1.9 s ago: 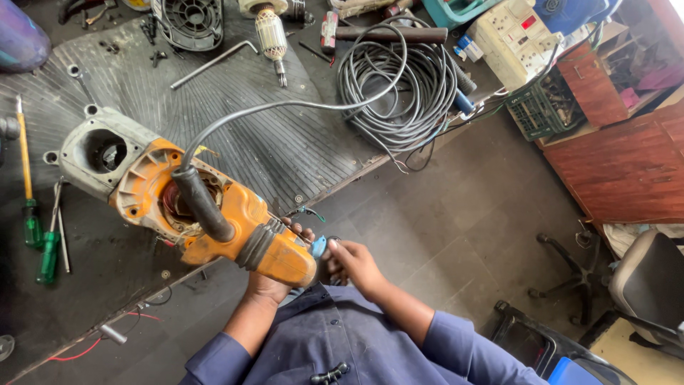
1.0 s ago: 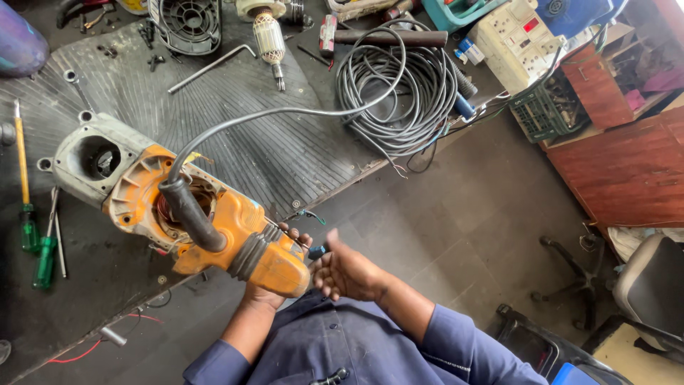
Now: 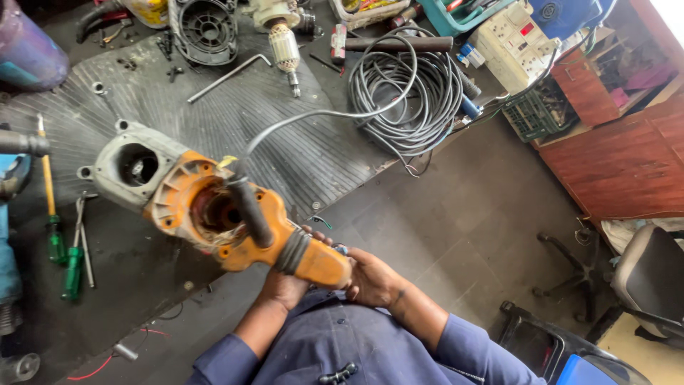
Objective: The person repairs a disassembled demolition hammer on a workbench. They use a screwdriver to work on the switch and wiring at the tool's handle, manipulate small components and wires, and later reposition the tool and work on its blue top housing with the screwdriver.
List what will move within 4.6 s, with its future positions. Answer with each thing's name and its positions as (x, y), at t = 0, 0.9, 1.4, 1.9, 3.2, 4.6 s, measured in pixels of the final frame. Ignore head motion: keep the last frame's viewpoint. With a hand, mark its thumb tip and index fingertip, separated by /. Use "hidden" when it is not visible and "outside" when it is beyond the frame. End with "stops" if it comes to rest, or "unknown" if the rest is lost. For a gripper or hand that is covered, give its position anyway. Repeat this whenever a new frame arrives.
orange and blue demolition hammer: (214, 212) (218, 205) (225, 200) (211, 184) (219, 213) (208, 218)
blue T-handle screwdriver: (333, 248) (335, 246) (337, 242) hidden (331, 242) (317, 265)
left hand: (292, 225)/(313, 216) (352, 222)/(339, 198) (345, 207)/(330, 194) (344, 203)/(330, 195) (305, 226)/(317, 214) (287, 248)/(300, 230)
right hand: (342, 244)/(327, 258) (347, 222)/(332, 260) (335, 248)/(342, 236) (343, 226)/(351, 228) (345, 227)/(333, 252) (318, 258)/(315, 267)

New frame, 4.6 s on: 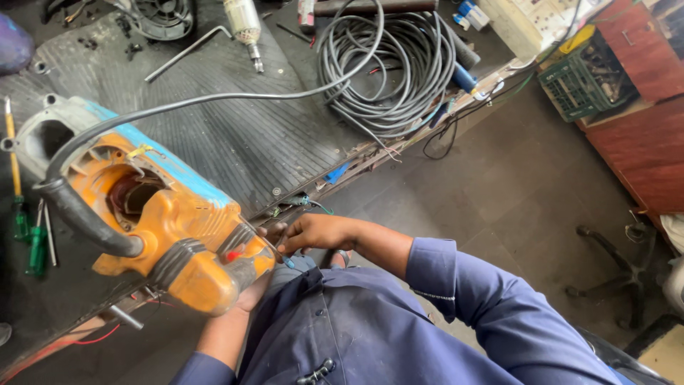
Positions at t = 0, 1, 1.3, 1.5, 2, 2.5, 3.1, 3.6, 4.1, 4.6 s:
orange and blue demolition hammer: (144, 203) (150, 203) (157, 201) (158, 200) (155, 196) (151, 202) (146, 207) (149, 202) (155, 205) (157, 203)
blue T-handle screwdriver: (280, 255) (287, 247) (286, 241) (289, 243) (290, 243) (285, 243) (284, 246) (283, 245) (295, 235) (295, 236)
left hand: (236, 236)/(255, 217) (241, 227)/(263, 214) (245, 222)/(264, 207) (247, 224)/(264, 207) (245, 229)/(263, 213) (242, 233)/(260, 215) (241, 238)/(259, 219) (243, 229)/(259, 213) (251, 221)/(266, 206) (256, 220)/(271, 205)
right hand: (278, 247)/(280, 256) (295, 235)/(287, 263) (293, 249)/(311, 241) (302, 231)/(306, 240) (294, 250)/(308, 245) (287, 257)/(307, 243) (287, 258)/(300, 245) (291, 242)/(293, 265) (315, 223)/(307, 259) (314, 230)/(307, 253)

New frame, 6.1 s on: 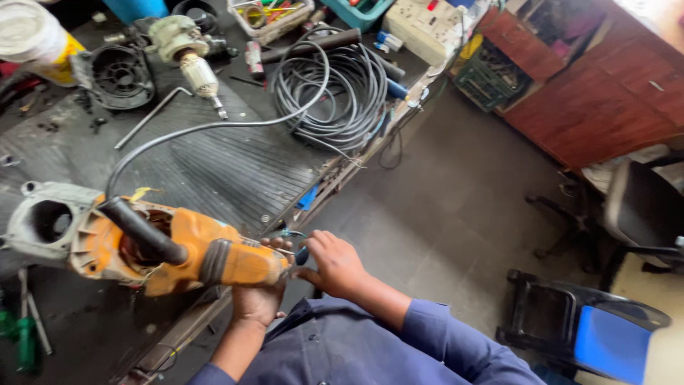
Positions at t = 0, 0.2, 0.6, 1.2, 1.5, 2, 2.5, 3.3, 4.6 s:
orange and blue demolition hammer: (155, 246) (151, 247) (153, 248) (145, 251) (144, 249) (147, 259) (161, 262) (229, 236) (142, 226)
left hand: (248, 241)/(268, 231) (245, 241)/(267, 232) (245, 244)/(266, 233) (242, 245)/(265, 232) (249, 246)/(265, 230) (260, 247)/(273, 232) (254, 265)/(273, 251) (250, 345)/(259, 335) (111, 383)/(72, 383)
right hand: (291, 271)/(306, 248) (308, 235)/(294, 262) (306, 271)/(294, 260) (316, 268)/(298, 255) (313, 260)/(299, 249) (297, 233)/(297, 226) (279, 248)/(283, 250) (23, 134)/(39, 121) (211, 323)/(205, 317)

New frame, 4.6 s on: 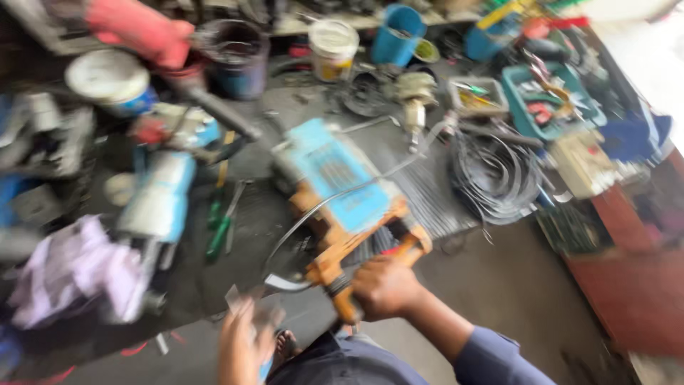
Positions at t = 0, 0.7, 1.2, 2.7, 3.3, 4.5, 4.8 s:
blue T-handle screwdriver: hidden (358, 291) (391, 264) (403, 261) (395, 258) (403, 257) (402, 261)
left hand: (268, 301)/(253, 283) (356, 270)/(369, 276) (385, 237)/(387, 243) (391, 234)/(385, 245) (387, 233)/(383, 244) (398, 235)/(397, 240) (400, 232)/(398, 246)
right hand: (358, 297)/(364, 290) (378, 346)/(372, 296) (406, 275)/(392, 289) (418, 261)/(416, 288) (405, 266)/(397, 286) (411, 271)/(403, 287) (410, 270)/(408, 290)

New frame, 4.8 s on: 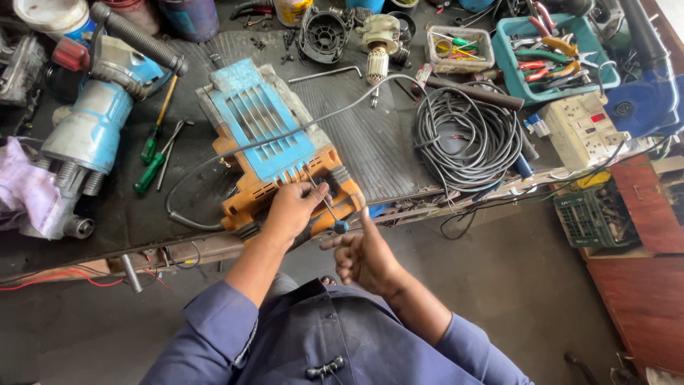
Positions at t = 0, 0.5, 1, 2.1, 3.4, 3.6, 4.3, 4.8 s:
left hand: (331, 182)/(332, 198) (334, 190)/(329, 196) (338, 229)/(358, 211) (328, 216)/(339, 201) (320, 211)/(335, 193) stops
right hand: (342, 224)/(342, 246) (353, 220)/(341, 244) (338, 239)/(351, 234) (342, 228)/(355, 235) (345, 222)/(349, 236) (355, 218)/(341, 247) (353, 227)/(363, 234) (361, 217)/(339, 241)

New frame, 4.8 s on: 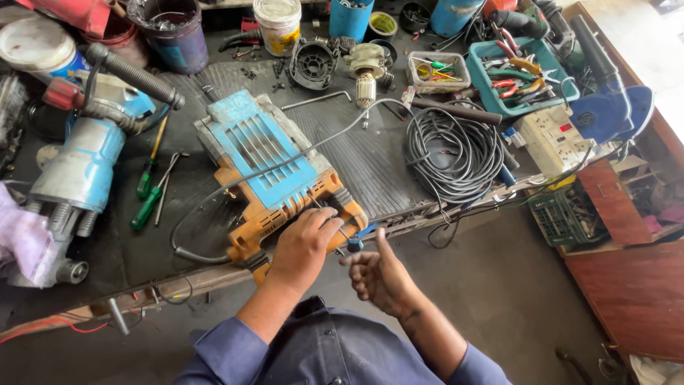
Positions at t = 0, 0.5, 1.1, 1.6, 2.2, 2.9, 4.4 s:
left hand: (329, 233)/(338, 218) (328, 233)/(337, 219) (326, 231)/(333, 217) (338, 239)/(349, 219) (335, 237)/(344, 216) (336, 232)/(341, 222) (330, 225)/(325, 227)
right hand: (367, 236)/(346, 261) (361, 237)/(353, 256) (358, 237)/(353, 263) (350, 253)/(370, 255) (362, 239)/(351, 257) (353, 256)/(360, 246) (366, 242)/(361, 251)

